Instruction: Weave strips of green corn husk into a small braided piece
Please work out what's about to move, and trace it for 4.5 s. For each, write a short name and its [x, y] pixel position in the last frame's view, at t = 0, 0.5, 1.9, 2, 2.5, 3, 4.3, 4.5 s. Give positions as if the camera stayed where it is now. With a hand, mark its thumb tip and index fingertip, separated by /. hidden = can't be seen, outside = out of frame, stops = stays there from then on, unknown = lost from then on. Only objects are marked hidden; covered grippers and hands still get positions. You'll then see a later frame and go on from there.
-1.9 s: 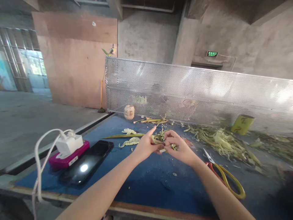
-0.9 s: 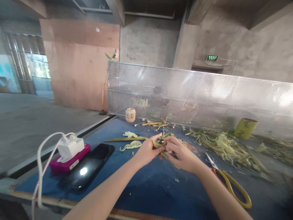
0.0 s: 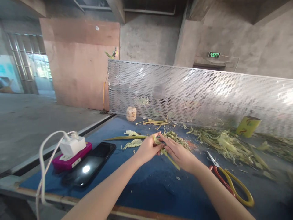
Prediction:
left hand: [165, 144]/[162, 131] [165, 143]/[165, 134] [164, 137]/[156, 127] [165, 140]/[154, 126] [164, 142]/[147, 121] [168, 142]/[157, 123] [167, 147]/[155, 124] [167, 146]/[149, 120]
right hand: [166, 147]/[160, 133] [163, 153]/[155, 138] [164, 149]/[158, 149] [163, 151]/[157, 150] [165, 148]/[161, 138] [168, 139]/[169, 141] [168, 151]/[162, 145] [165, 146]/[160, 134]

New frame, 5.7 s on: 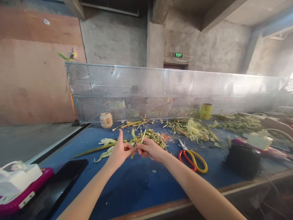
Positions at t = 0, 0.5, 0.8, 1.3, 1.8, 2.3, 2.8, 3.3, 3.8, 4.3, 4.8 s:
left hand: [136, 147]/[121, 130] [137, 145]/[119, 130] [134, 140]/[118, 127] [130, 137]/[117, 127] [138, 145]/[125, 130] [139, 145]/[118, 127] [137, 144]/[121, 128] [142, 149]/[125, 131] [141, 143]/[132, 129] [139, 142]/[131, 129] [134, 140]/[118, 128]
right hand: [136, 144]/[138, 145] [136, 144]/[138, 144] [134, 144]/[135, 146] [134, 145]/[135, 149] [137, 142]/[138, 144] [138, 140]/[136, 133] [138, 144]/[138, 132] [137, 143]/[134, 148] [140, 137]/[134, 133] [139, 136]/[134, 144] [133, 146]/[134, 155]

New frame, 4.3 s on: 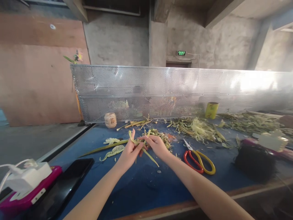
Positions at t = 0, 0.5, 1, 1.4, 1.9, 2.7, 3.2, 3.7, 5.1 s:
left hand: [145, 141]/[135, 128] [139, 139]/[123, 128] [139, 141]/[126, 128] [137, 140]/[125, 127] [138, 144]/[127, 129] [141, 150]/[133, 130] [137, 153]/[138, 135] [139, 152]/[135, 133] [140, 153]/[138, 134]
right hand: [145, 136]/[139, 143] [138, 146]/[139, 155] [139, 142]/[140, 146] [137, 145]/[140, 150] [142, 142]/[142, 149] [140, 144]/[142, 146] [141, 149]/[139, 146] [140, 149]/[141, 143] [144, 146]/[148, 148]

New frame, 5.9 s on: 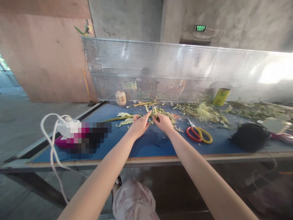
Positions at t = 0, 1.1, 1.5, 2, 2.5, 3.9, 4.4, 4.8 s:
green corn husk braid: [152, 116] [151, 115] [148, 117] [146, 117] [145, 115] [149, 116] [143, 118] [143, 120]
left hand: [149, 123]/[152, 112] [149, 122]/[143, 107] [147, 116]/[136, 102] [143, 114]/[133, 106] [140, 111]/[130, 105] [152, 119]/[148, 110] [147, 120]/[141, 108] [147, 125]/[144, 110]
right hand: [153, 117]/[155, 120] [153, 111]/[153, 116] [148, 117]/[148, 121] [147, 121]/[147, 125] [149, 117]/[146, 116] [151, 115]/[150, 117] [147, 124]/[147, 119] [149, 123]/[149, 123]

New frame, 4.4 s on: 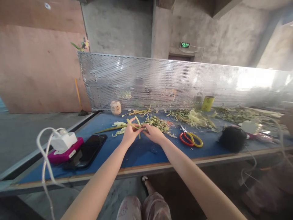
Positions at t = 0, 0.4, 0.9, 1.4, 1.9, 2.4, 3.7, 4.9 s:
green corn husk braid: [140, 127] [139, 129] [140, 131] [142, 131] [142, 129] [141, 125] [146, 123] [142, 125]
left hand: [144, 128]/[137, 117] [144, 134]/[140, 120] [145, 135]/[144, 123] [146, 135]/[143, 123] [145, 131]/[139, 117] [142, 124]/[135, 115] [147, 120]/[145, 110] [141, 121]/[136, 117]
right hand: [144, 132]/[143, 128] [146, 131]/[146, 131] [146, 132]/[148, 132] [149, 132]/[150, 131] [149, 130]/[150, 130] [144, 126]/[143, 123] [148, 117]/[146, 122] [146, 127]/[147, 124]

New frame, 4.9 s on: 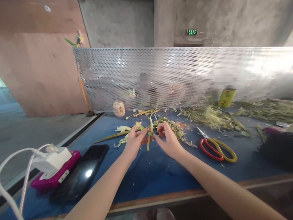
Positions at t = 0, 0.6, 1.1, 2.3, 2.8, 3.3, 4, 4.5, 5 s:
green corn husk braid: [150, 133] [152, 134] [155, 129] [155, 133] [153, 132] [149, 131] [152, 131] [151, 133] [149, 133]
left hand: [149, 129]/[142, 121] [151, 130]/[132, 115] [153, 131]/[136, 118] [160, 138]/[144, 120] [155, 135]/[136, 119] [150, 132]/[132, 119] [153, 135]/[137, 116] [153, 135]/[136, 119] [149, 134]/[136, 124]
right hand: [156, 136]/[157, 132] [151, 136]/[149, 137] [153, 134]/[151, 132] [154, 128]/[154, 134] [154, 131]/[155, 126] [157, 137]/[150, 134] [154, 134]/[156, 133] [154, 134]/[154, 132] [155, 138]/[152, 136]

